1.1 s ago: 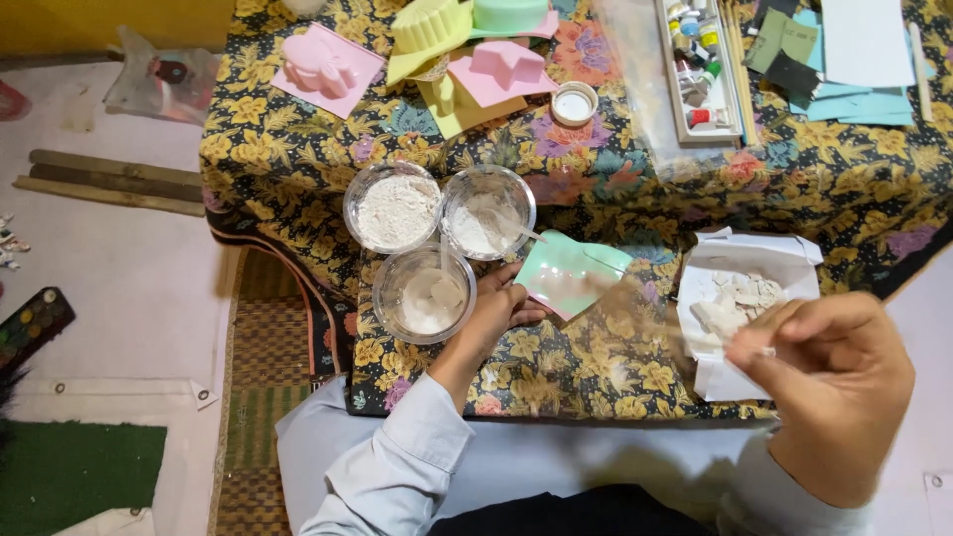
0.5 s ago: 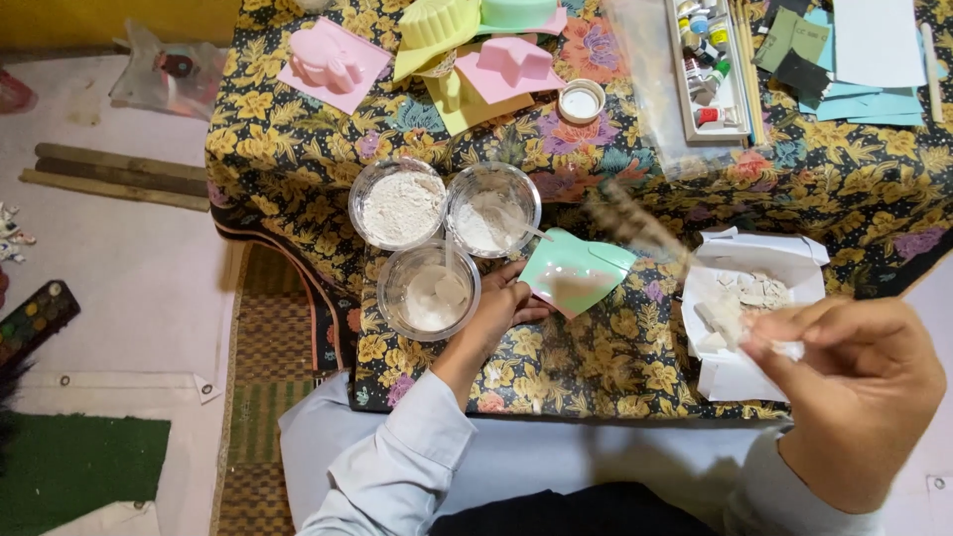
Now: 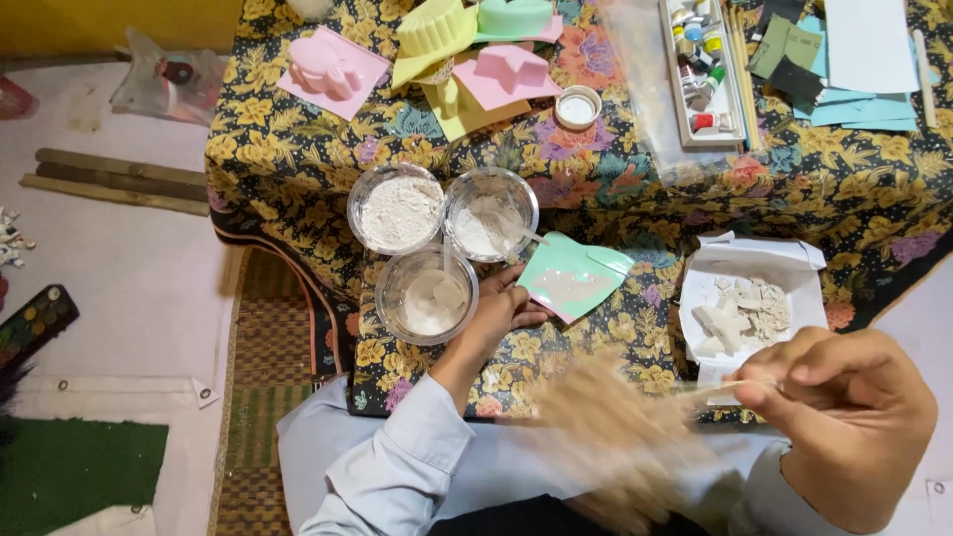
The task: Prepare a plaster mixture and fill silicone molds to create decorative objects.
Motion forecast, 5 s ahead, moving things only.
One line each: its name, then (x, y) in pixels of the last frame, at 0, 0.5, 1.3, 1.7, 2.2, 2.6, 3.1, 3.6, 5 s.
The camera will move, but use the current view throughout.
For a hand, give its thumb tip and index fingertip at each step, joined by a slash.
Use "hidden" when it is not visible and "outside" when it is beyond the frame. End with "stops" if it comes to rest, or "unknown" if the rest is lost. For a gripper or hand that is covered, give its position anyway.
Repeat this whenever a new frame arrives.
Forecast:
small woven hand fan: (618, 439) (630, 406) (664, 236) (628, 301) (595, 364) (638, 327) (655, 302) (669, 248) (617, 465)
right hand: (743, 360)/(799, 362) (747, 341)/(814, 341) (739, 350)/(798, 367) (733, 361)/(778, 363) (642, 401)/(627, 374) (706, 338)/(703, 332) (725, 358)/(733, 348) (720, 406)/(735, 394) (721, 415)/(735, 401)

